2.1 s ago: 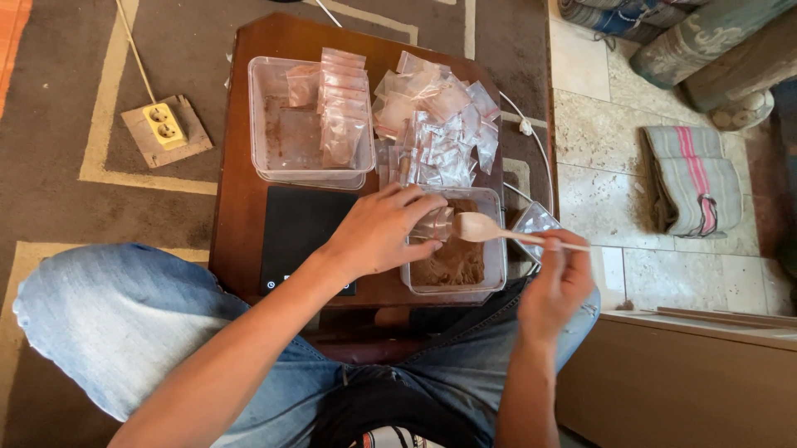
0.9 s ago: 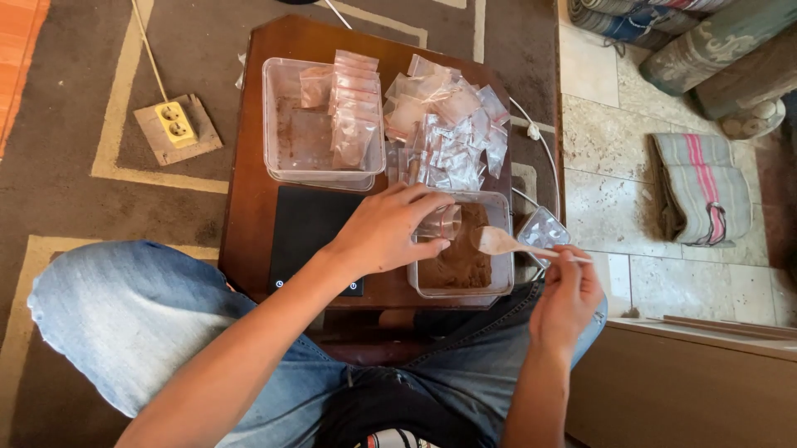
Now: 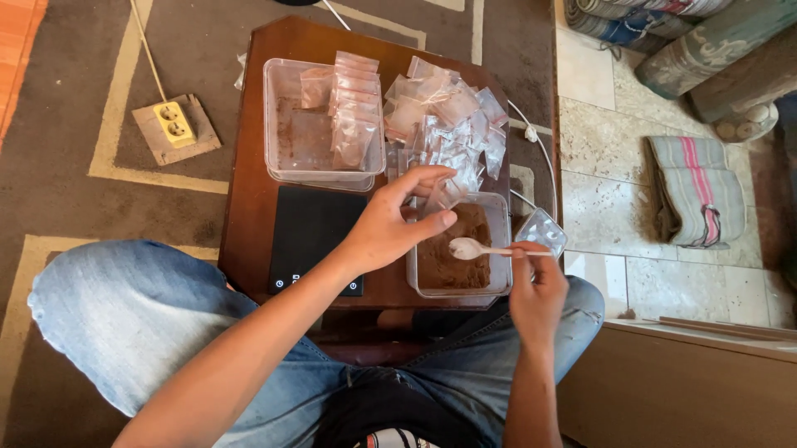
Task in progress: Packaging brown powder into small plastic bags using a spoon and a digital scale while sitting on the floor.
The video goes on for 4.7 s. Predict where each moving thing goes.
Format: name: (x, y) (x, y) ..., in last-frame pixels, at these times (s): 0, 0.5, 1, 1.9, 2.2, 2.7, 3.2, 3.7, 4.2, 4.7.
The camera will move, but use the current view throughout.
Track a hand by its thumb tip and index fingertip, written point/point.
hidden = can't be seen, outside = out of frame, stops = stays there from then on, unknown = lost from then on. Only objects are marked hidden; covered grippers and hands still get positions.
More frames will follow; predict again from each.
white plastic spoon: (496, 250) (518, 253) (520, 241) (528, 257) (530, 247) (501, 256) (504, 263) (557, 259) (556, 255) (510, 276)
small clear zip bag: (436, 199) (444, 226) (440, 228) (432, 221) (439, 229) (431, 212) (433, 221) (443, 231) (432, 217) (352, 139)
left hand: (453, 220)/(449, 173) (451, 248)/(459, 201) (451, 250)/(458, 201) (439, 243)/(445, 199) (443, 251)/(451, 207) (447, 234)/(450, 183) (443, 245)/(449, 197) (452, 256)/(461, 209) (449, 237)/(453, 193) (387, 144)/(364, 113)
right hand: (518, 254)/(511, 249) (551, 255)/(543, 252) (554, 245)/(543, 244) (559, 263)/(550, 257) (567, 248)/(551, 246) (525, 260)/(518, 257) (531, 263)/(524, 260) (596, 265)/(584, 263) (601, 267)/(586, 268) (533, 272)/(523, 270)

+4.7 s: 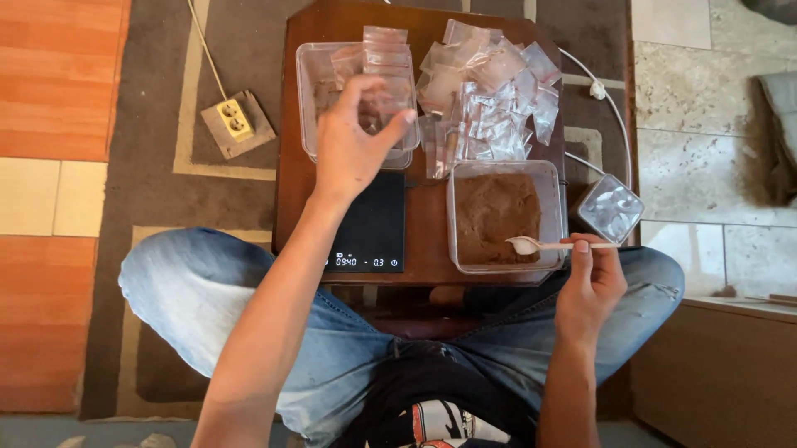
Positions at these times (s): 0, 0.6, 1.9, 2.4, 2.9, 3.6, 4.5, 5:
white plastic spoon: (558, 246) (561, 251) (562, 251) (565, 251) (565, 249) (580, 218) (582, 238) (577, 234)
small clear zip bag: (377, 112) (374, 114) (402, 209) (409, 213) (406, 196) (440, 134) (510, 174) (403, 106)
left hand: (413, 113)/(388, 84) (408, 129)/(397, 87) (409, 232)/(421, 176) (416, 237)/(429, 179) (411, 215)/(426, 160) (424, 154)/(402, 60) (506, 208)/(535, 134) (433, 119)/(400, 55)
right hand: (585, 241)/(573, 239) (589, 249)/(578, 246) (588, 248)/(573, 245) (589, 249)/(576, 244) (592, 247)/(581, 240) (602, 206)/(597, 207) (604, 231)/(599, 229) (600, 226)/(593, 223)

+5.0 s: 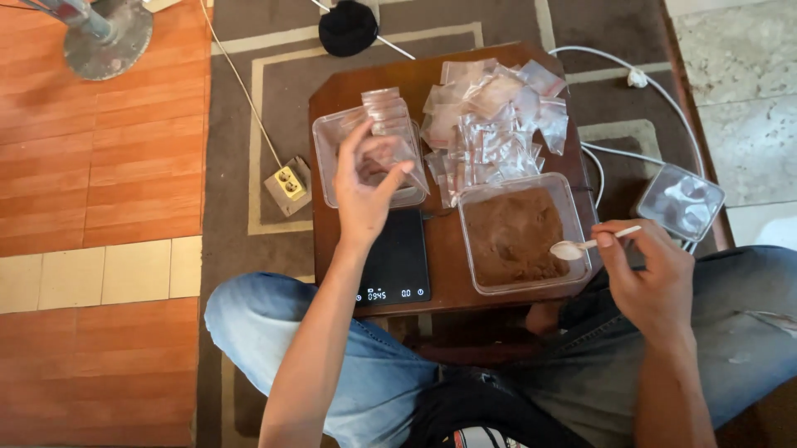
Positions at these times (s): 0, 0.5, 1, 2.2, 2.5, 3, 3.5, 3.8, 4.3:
white plastic spoon: (594, 243) (580, 233) (574, 226) (545, 198) stops
small clear zip bag: (377, 162) (391, 152) (390, 154) (355, 151) (387, 156) stops
left hand: (411, 165)/(371, 121) (408, 162)/(386, 136) (409, 167)/(387, 129) (315, 139)/(309, 121) (377, 162)/(373, 128) (382, 143)/(375, 127) (386, 134)/(381, 139) (379, 130)/(361, 104) (384, 128)/(369, 110)
right hand: (604, 233)/(600, 231) (588, 226)/(584, 222) (576, 220)/(574, 215) (642, 103)/(643, 102) (589, 123)/(592, 113) (638, 137)/(643, 123) (633, 136)/(636, 123) (631, 135)/(632, 123) (627, 139)/(626, 123)

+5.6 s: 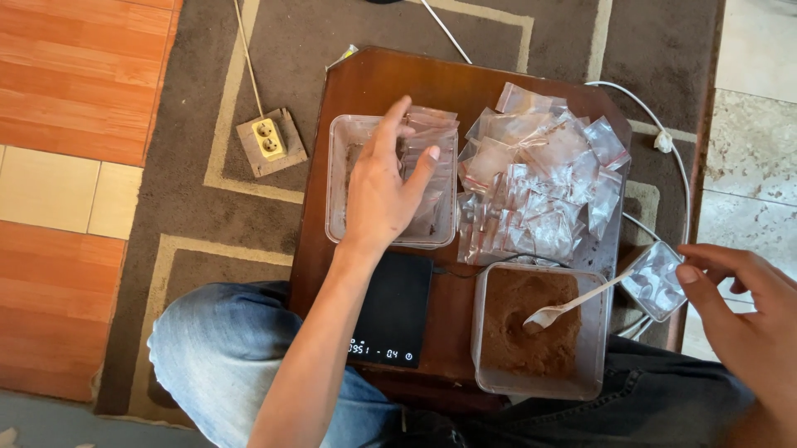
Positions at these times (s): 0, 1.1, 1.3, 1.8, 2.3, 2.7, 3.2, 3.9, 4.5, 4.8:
small clear zip bag: hidden hidden hidden (574, 209) (547, 229) (549, 241) (530, 286) (513, 308) (514, 332) (518, 356)
left hand: (432, 148)/(404, 100) (402, 185)/(411, 157) (390, 183)/(399, 154) (411, 198)/(426, 179) (417, 208)/(434, 190) (466, 241)/(477, 204) (505, 274)/(524, 245) (523, 353)/(537, 275) (529, 353)/(553, 316) (538, 387)/(558, 344)
right hand: (685, 272)/(686, 246) (610, 191)/(606, 186) (625, 192)/(638, 180) (580, 223)/(591, 202) (561, 230)/(565, 222) (572, 250)/(565, 240) (555, 275)/(547, 272) (541, 284)/(529, 268) (543, 325)/(546, 311) (542, 347)/(555, 331)

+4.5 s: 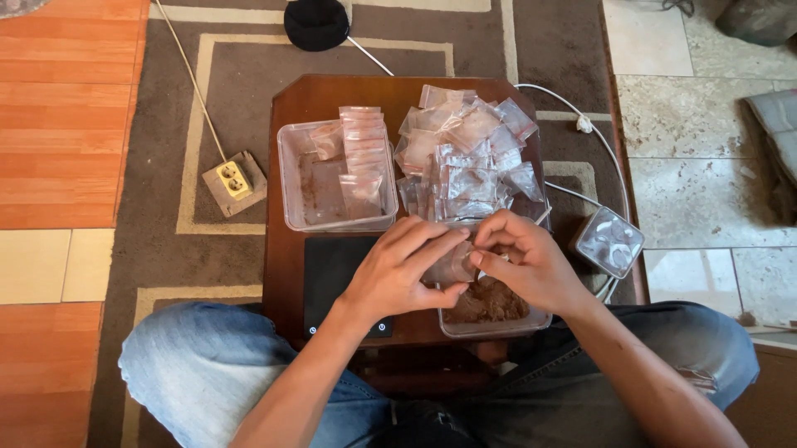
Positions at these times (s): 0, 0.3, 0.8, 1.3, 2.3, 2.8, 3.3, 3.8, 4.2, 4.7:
white plastic spoon: (512, 244) (512, 244) (516, 246) (522, 266) (582, 275) (537, 276) (571, 280) (552, 296) (594, 294) (514, 286)
small clear zip bag: (451, 264) (458, 284) (445, 304) (432, 286) (445, 268) (408, 297) (473, 302) (479, 310) (466, 331) (390, 371)
left hand: (465, 277)/(470, 233) (477, 303)/(478, 255) (455, 318)/(457, 283) (455, 296)/(454, 255) (465, 286)/(461, 240) (430, 309)/(419, 267) (488, 311)/(481, 272) (501, 318)/(496, 282) (492, 341)/(473, 301) (371, 369)/(381, 319)
right hand: (476, 256)/(475, 243) (480, 277)/(487, 260) (539, 224)/(537, 215) (548, 254)/(547, 258) (650, 286)/(643, 286) (576, 274)/(572, 277) (639, 279)/(628, 283) (598, 294)/(593, 292) (672, 301)/(664, 302) (541, 283)/(533, 286)

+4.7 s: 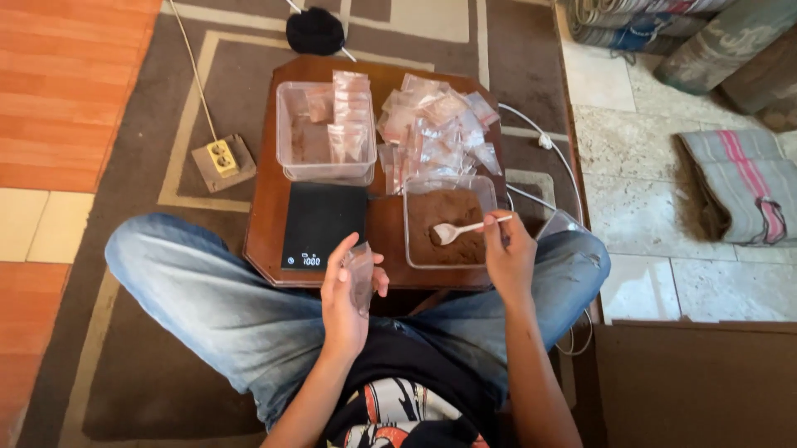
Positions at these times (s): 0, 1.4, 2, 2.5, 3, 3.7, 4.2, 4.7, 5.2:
white plastic spoon: (471, 227) (459, 240) (456, 251) (478, 227) (508, 222) (513, 218) (492, 225) (482, 229) (467, 225)
small clear zip bag: (359, 276) (435, 245) (424, 256) (400, 258) (417, 241) (406, 238) (404, 242) (425, 238) (396, 239)
left hand: (343, 267)/(355, 235) (460, 262)/(438, 207) (452, 271)/(432, 228) (423, 267)/(406, 235) (435, 254)/(421, 219) (430, 251)/(413, 212) (427, 255)/(412, 215) (443, 253)/(431, 213) (420, 250)/(403, 213)
right hand: (492, 218)/(486, 223) (471, 233)/(461, 234) (470, 247)/(462, 247) (497, 221)/(490, 220) (541, 215)/(530, 213) (553, 216)/(538, 218) (519, 216)/(510, 219) (510, 225)/(500, 227) (489, 216)/(479, 224)

